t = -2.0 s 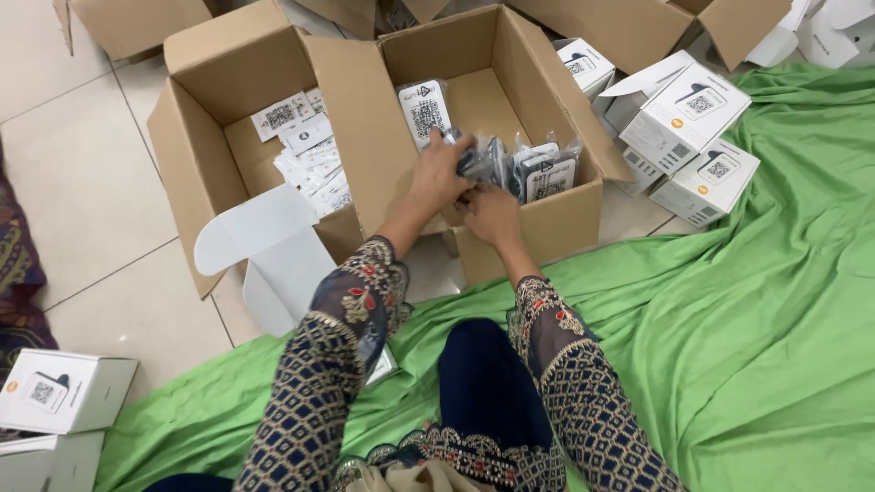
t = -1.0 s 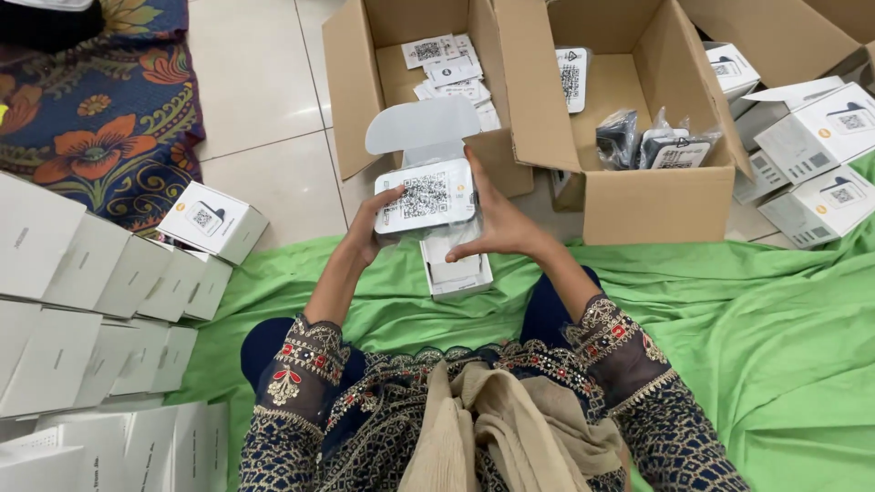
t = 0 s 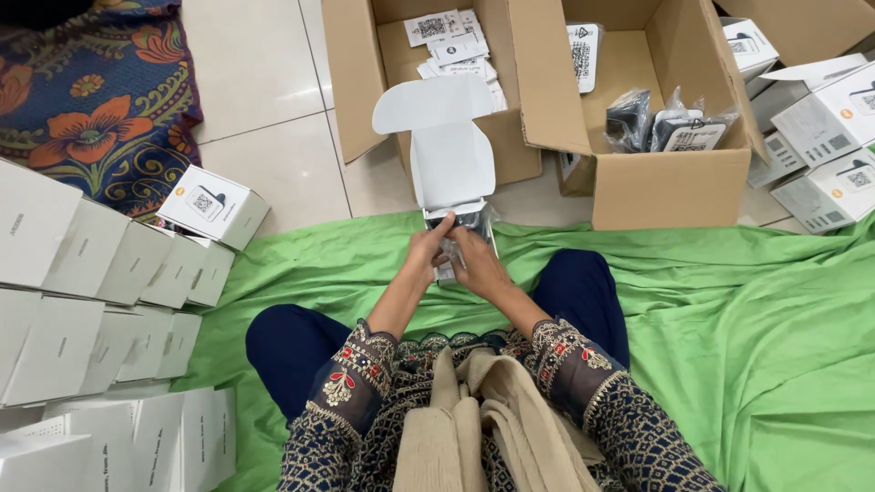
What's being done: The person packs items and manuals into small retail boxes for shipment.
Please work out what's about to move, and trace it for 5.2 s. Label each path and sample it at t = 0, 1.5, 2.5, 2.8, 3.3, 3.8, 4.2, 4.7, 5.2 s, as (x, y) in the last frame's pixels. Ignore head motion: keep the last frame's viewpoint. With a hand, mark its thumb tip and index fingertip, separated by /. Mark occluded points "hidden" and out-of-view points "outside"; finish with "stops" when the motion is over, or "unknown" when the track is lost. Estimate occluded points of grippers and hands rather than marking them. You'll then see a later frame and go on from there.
QR code paper leaflet: hidden hidden hidden hidden hidden hidden (440, 89) (433, 47) (439, 8)
left hand: (450, 217)/(449, 232) (434, 192)/(440, 195) (449, 269)/(428, 209) (448, 272)/(429, 207) (447, 229)/(439, 202) (413, 39)/(414, 32) (421, 94)/(422, 95) (419, 55)/(411, 26) (413, 14)/outside
right hand: (457, 256)/(448, 231) (446, 222)/(460, 216) (472, 264)/(469, 213) (475, 261)/(470, 215) (462, 233)/(466, 215) (446, 44)/(440, 34) (460, 101)/(459, 76) (433, 31)/(445, 15) outside

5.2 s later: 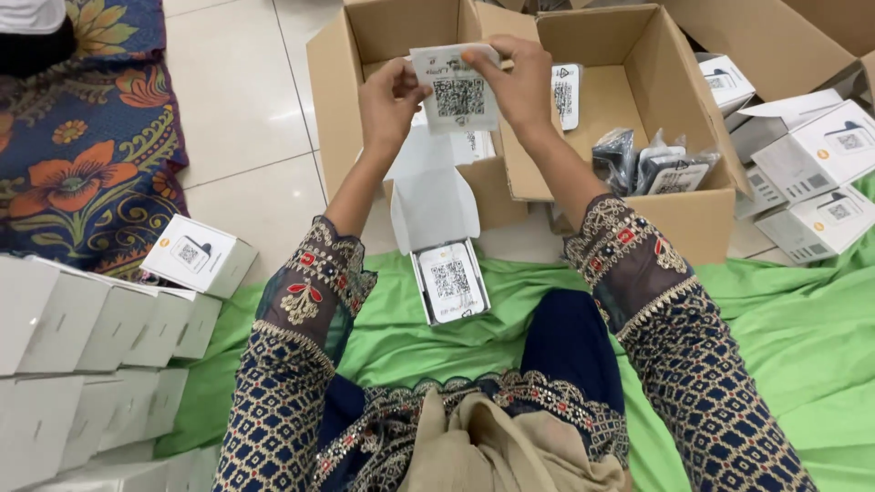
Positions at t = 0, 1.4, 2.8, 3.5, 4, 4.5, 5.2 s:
white retail box: (450, 283) (450, 283) (454, 292) (456, 301) (455, 297) (454, 294) (450, 287)
QR code paper leaflet: (457, 89) (453, 250) hidden hidden hidden hidden hidden
left hand: (430, 91)/(419, 76) (420, 253)/(427, 243) (388, 235)/(403, 232) (414, 260)/(425, 261) (429, 292)/(416, 283) (426, 289)/(421, 288) (424, 236)/(428, 240)
right hand: (464, 55)/(474, 57) (470, 248)/(473, 246) (495, 222)/(478, 229) (484, 241)/(475, 256) (469, 286)/(484, 258) (471, 277)/(487, 283) (460, 229)/(465, 242)

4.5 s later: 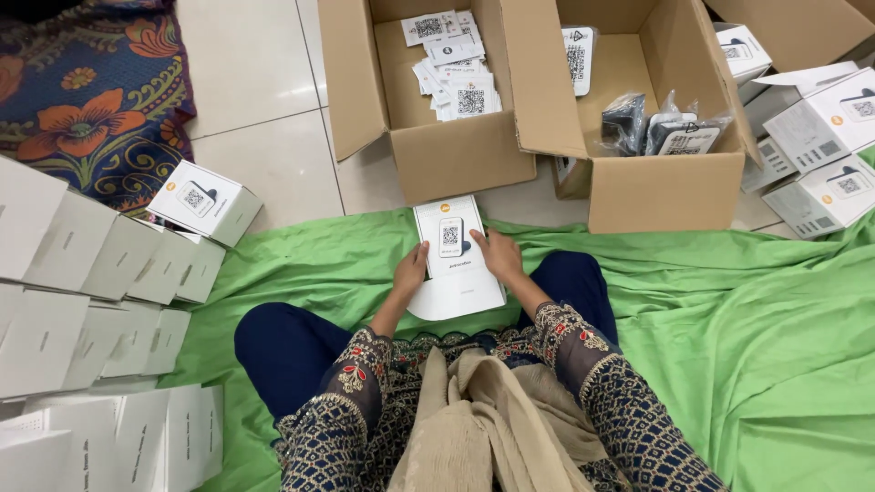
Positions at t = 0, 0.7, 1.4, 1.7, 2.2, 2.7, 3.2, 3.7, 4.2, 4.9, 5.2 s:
white retail box: (453, 249) (448, 234) (444, 227) (445, 229) (443, 231) (428, 247) (275, 197) (243, 209) (232, 221) stops
white retail box: (823, 124) (823, 124) (823, 124) (823, 124) (823, 124) (823, 124) (823, 124) (823, 124) (823, 124) (823, 124) (834, 107)
left hand: (425, 243)/(420, 243) (423, 186)/(427, 191) (412, 176)/(419, 178) (412, 185)/(415, 185) (425, 216)/(420, 206) (391, 215)/(410, 228) (211, 187)/(211, 188) (248, 199)/(222, 200) (332, 108)/(317, 102) (788, 88)/(765, 71) (860, 88)/(814, 73)
right hand: (471, 232)/(488, 239) (461, 177)/(465, 193) (458, 170)/(460, 174) (458, 172)/(458, 187) (455, 219)/(459, 201) (419, 237)/(438, 224) (246, 216)/(270, 159) (228, 195)/(211, 188) (353, 117)/(343, 78) (834, 93)/outside outside

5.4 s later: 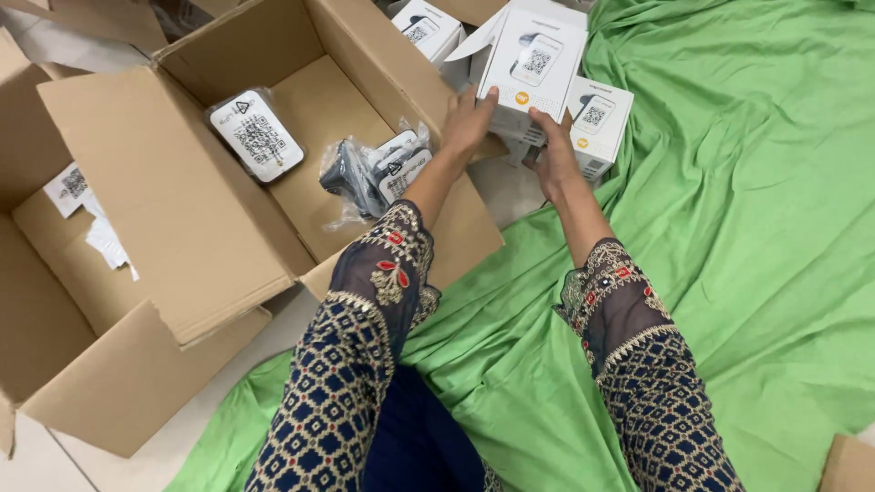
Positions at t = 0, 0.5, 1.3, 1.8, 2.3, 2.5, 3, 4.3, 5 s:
white retail box: (530, 71) (363, 143) (229, 412) (288, 412) (279, 428) (275, 439) (287, 410) (200, 483) (200, 483)
bagged QR code speaker device: hidden hidden hidden hidden hidden hidden (355, 214) (380, 186) (363, 171)
left hand: (495, 89)/(472, 81) (278, 170)/(273, 174) (101, 442)/(140, 427) (161, 436)/(160, 394) (247, 473)/(201, 412) (242, 439)/(215, 408) (265, 428)/(245, 400) (351, 187)/(343, 175) (346, 192)/(321, 173)
right hand: (538, 111)/(555, 99) (391, 234)/(400, 187) (180, 480)/outside (205, 434)/(210, 425) (111, 410)/(85, 395) (67, 446)/(11, 445) (271, 431)/(214, 418) (403, 169)/(378, 149) (382, 183)/(348, 134)

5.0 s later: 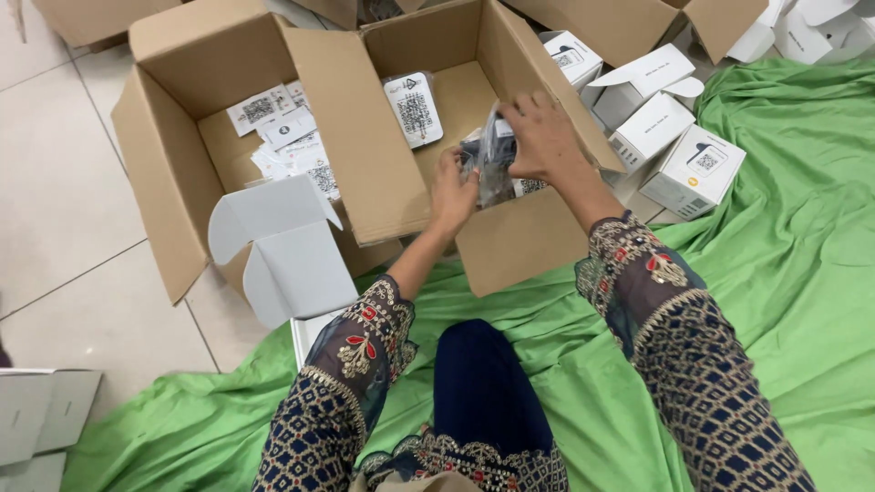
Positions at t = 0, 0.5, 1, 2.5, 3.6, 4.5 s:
bagged QR code speaker device: (495, 154) (360, 239) (316, 351) (349, 352) (344, 355) (349, 362)
left hand: (477, 168)/(458, 147) (306, 226)/(289, 205) (296, 288)/(303, 288) (315, 321)/(308, 319) (328, 322)/(323, 310) (317, 179)/(312, 185)
right hand: (514, 167)/(501, 117) (382, 247)/(378, 227) (319, 359)/(311, 286) (354, 352)/(357, 309) (335, 363)/(340, 332) (326, 185)/(330, 128)

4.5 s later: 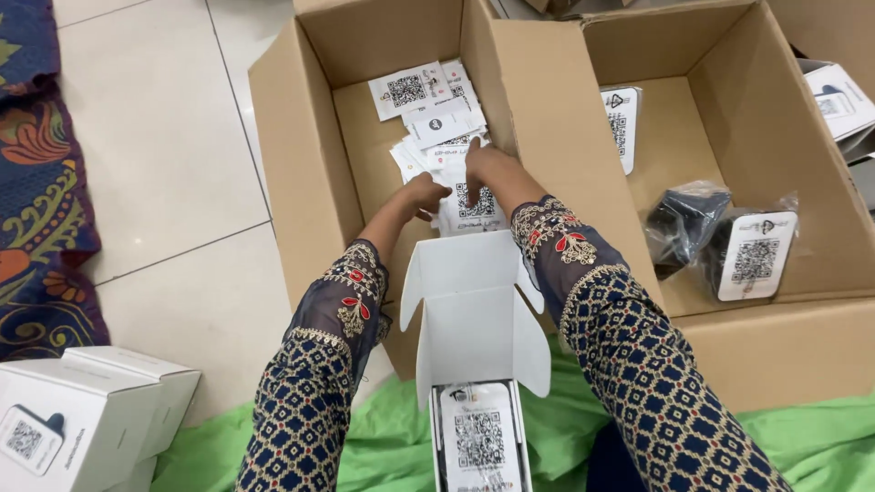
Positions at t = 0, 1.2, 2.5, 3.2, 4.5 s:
white retail box: (480, 440) (480, 440) (480, 440) (481, 418) (486, 436)
QR code paper leaflet: (473, 200) (467, 280) (479, 347) (472, 358) hidden
left hand: (452, 190)/(442, 194) (468, 284)/(447, 259) (458, 356)/(464, 353) (400, 328)/(402, 319) (445, 377)/(443, 364)
right hand: (469, 206)/(483, 138) (489, 303)/(497, 278) (492, 371)/(491, 365) (531, 323)/(518, 313) (511, 374)/(511, 367)

